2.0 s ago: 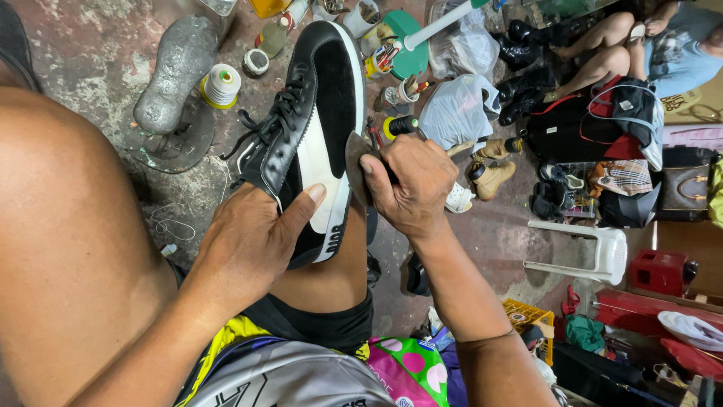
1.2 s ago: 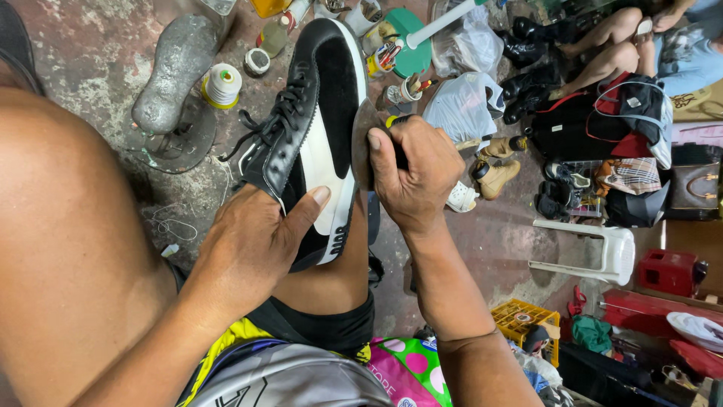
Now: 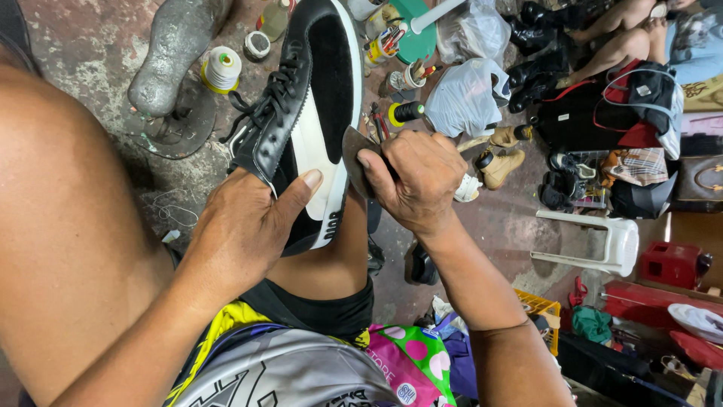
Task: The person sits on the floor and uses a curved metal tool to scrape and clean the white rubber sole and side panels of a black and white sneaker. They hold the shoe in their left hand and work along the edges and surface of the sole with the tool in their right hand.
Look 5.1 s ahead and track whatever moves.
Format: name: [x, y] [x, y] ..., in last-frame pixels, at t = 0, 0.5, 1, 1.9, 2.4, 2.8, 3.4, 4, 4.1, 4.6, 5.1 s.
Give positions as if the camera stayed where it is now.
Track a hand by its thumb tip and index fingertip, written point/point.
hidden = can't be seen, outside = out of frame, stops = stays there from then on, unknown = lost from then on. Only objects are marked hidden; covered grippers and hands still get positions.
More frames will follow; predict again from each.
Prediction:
black and white sneaker: [305, 122] [300, 121] [300, 122] [302, 124] [303, 127] [300, 127] [299, 127] [261, 139] [256, 139] [203, 125] [220, 139]
curved metal blade: [357, 158] [353, 169] [352, 179] [352, 174] [352, 180] [352, 189] [364, 178] [402, 157] [407, 162] [300, 126] [308, 69]
left hand: [314, 180]/[287, 212] [309, 179]/[280, 210] [308, 178]/[278, 208] [309, 178]/[267, 215] [311, 177]/[278, 207] [308, 177]/[278, 207] [308, 174]/[282, 201] [227, 159]/[269, 151] [208, 155]/[265, 148] [190, 175]/[236, 155] [246, 205]/[234, 219]
right hand: [357, 150]/[390, 162] [354, 163]/[387, 171] [353, 172]/[386, 176] [353, 166]/[387, 173] [352, 172]/[388, 179] [351, 182]/[384, 183] [365, 168]/[397, 176] [425, 159]/[378, 148] [411, 180]/[379, 150] [252, 193]/[275, 118] [266, 99]/[278, 58]

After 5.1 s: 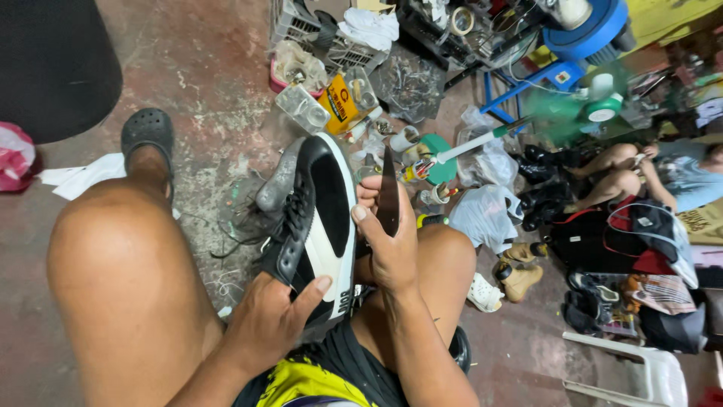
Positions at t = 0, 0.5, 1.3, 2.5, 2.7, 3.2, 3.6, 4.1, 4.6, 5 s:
black and white sneaker: [316, 232] [330, 236] [319, 264] [343, 355] [344, 356] [343, 359] [320, 352] [315, 365] [325, 375] [366, 366]
curved metal blade: [387, 192] [391, 184] [362, 196] [386, 238] [391, 240] [385, 237] [388, 248] [367, 321] [434, 342] [424, 359]
left hand: [323, 283]/[306, 295] [334, 290]/[328, 263] [339, 362]/[335, 305] [336, 272]/[348, 279] [332, 269]/[350, 274] [334, 276]/[348, 280] [292, 245]/[330, 267] [282, 258]/[316, 274] [323, 270]/[339, 279] [381, 265]/[392, 280]
right hand: [358, 209]/[366, 183] [394, 206]/[373, 193] [357, 203]/[342, 202] [362, 266]/[364, 241] [374, 259]/[367, 241] [362, 267]/[360, 236] [413, 236]/[363, 232] [379, 308]/[356, 303] [403, 324]/[399, 312] [409, 312]/[409, 302]

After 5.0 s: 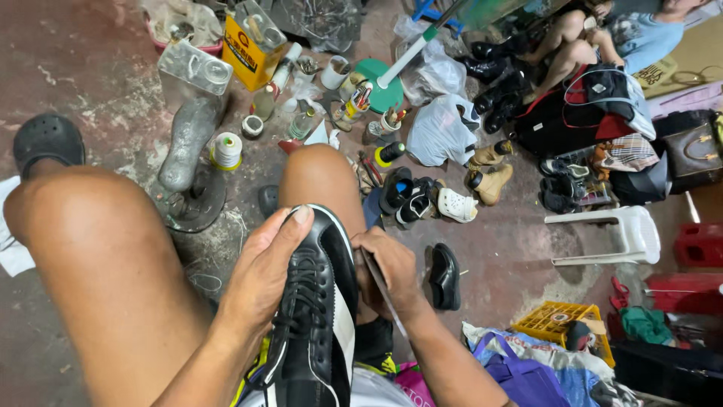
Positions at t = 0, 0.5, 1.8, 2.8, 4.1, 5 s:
black and white sneaker: [316, 314] [329, 316] [328, 338] [324, 343] stops
curved metal blade: [382, 288] [384, 296] [382, 308] [371, 300] stops
left hand: [303, 212]/[324, 223] [305, 215]/[324, 241] [318, 236]/[340, 252] [308, 240]/[327, 252] stops
right hand: [357, 249]/[354, 240] [360, 263]/[361, 250] [362, 282]/[365, 264] [348, 274]/[355, 256] [354, 282]/[356, 260] [350, 277]/[354, 257]

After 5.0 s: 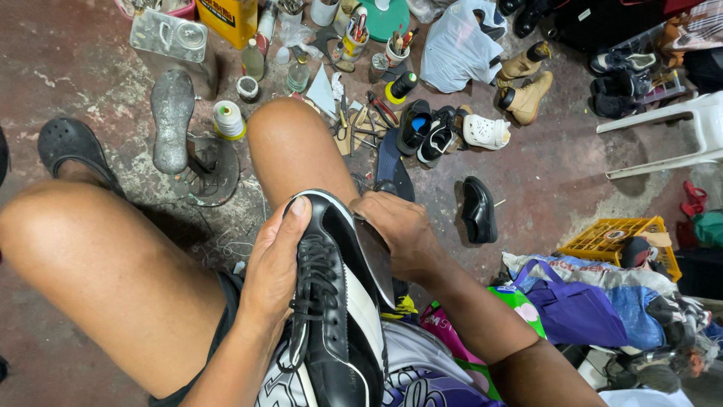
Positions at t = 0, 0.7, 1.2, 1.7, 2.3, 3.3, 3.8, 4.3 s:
curved metal blade: [375, 258] [399, 218] [406, 267] [436, 185] [381, 245] [376, 219] [387, 251] [387, 244]
right hand: [352, 235]/[353, 214] [363, 196]/[362, 194] [363, 237]/[361, 219] [374, 170]/[370, 177] [351, 226]/[345, 208] [353, 197]/[346, 192] [357, 226]/[352, 210] [354, 223]/[350, 205]

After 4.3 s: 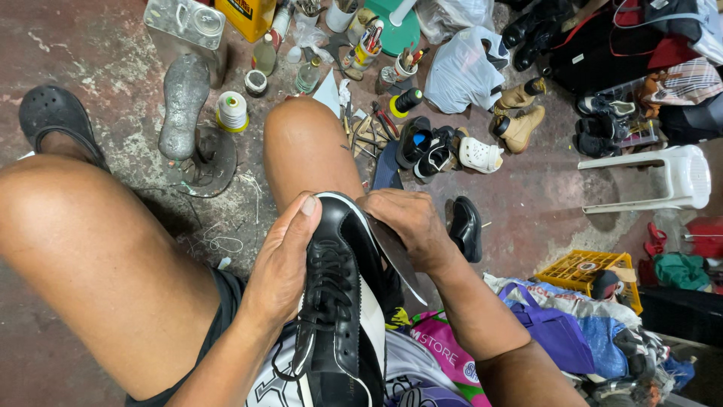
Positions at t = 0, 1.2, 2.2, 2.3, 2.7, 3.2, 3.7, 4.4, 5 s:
black and white sneaker: [340, 303] [341, 304] [344, 304] [344, 302] [338, 295] [322, 298] [325, 296] [320, 296] [319, 293]
curved metal blade: [394, 254] [388, 250] [393, 242] [390, 235] [382, 227] [374, 249] [383, 243] stops
left hand: [310, 201]/[343, 215] [308, 202]/[339, 217] [318, 201]/[348, 218] [319, 200]/[349, 216] [307, 191]/[342, 198] [312, 199]/[333, 211] [322, 204]/[345, 213] [313, 205]/[334, 210] [313, 199]/[336, 207]
right hand: [363, 230]/[361, 212] [354, 232]/[359, 207] [361, 223]/[364, 204] [358, 219]/[364, 200] [354, 210]/[356, 191] [348, 223]/[349, 203] [355, 220]/[356, 198] [352, 221]/[351, 197] [361, 225]/[357, 201]

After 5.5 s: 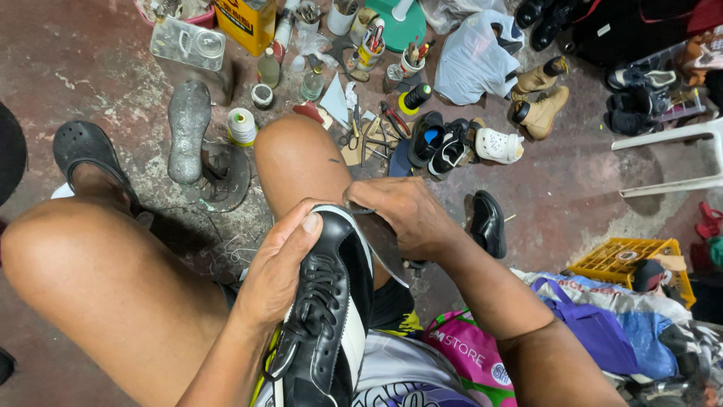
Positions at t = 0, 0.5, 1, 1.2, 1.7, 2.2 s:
left hand: [315, 218]/[340, 222] [323, 219]/[351, 223] [323, 221]/[351, 225] [322, 222]/[351, 223] [326, 223]/[352, 230] [330, 230]/[358, 232]

